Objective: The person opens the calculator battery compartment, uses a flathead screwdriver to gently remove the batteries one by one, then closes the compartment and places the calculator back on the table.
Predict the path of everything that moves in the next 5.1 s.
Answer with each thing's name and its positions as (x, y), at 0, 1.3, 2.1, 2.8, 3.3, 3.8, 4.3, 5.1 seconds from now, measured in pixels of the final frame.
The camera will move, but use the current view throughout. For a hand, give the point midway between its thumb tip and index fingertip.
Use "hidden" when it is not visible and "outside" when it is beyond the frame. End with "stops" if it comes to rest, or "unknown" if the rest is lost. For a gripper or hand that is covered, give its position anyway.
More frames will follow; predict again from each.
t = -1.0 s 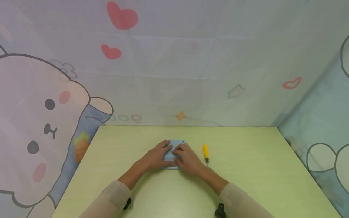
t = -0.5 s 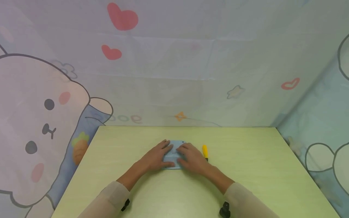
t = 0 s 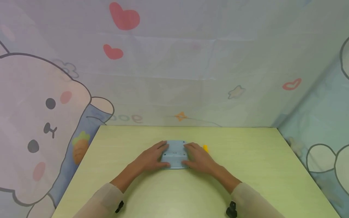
left hand: (168, 152) (163, 155) (163, 155) (163, 155) (162, 154) (161, 154) (162, 153) (162, 149)

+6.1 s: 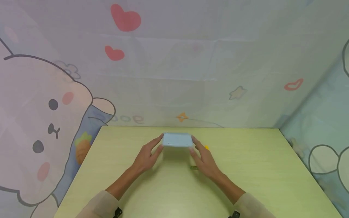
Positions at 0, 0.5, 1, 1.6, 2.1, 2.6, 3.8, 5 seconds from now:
light blue calculator: (178, 140) (178, 137) (178, 135) (177, 137) (178, 136) (177, 139) (175, 148) (174, 153)
right hand: (189, 140) (188, 140) (188, 139) (187, 140) (189, 136) (188, 136) (187, 143) (185, 146)

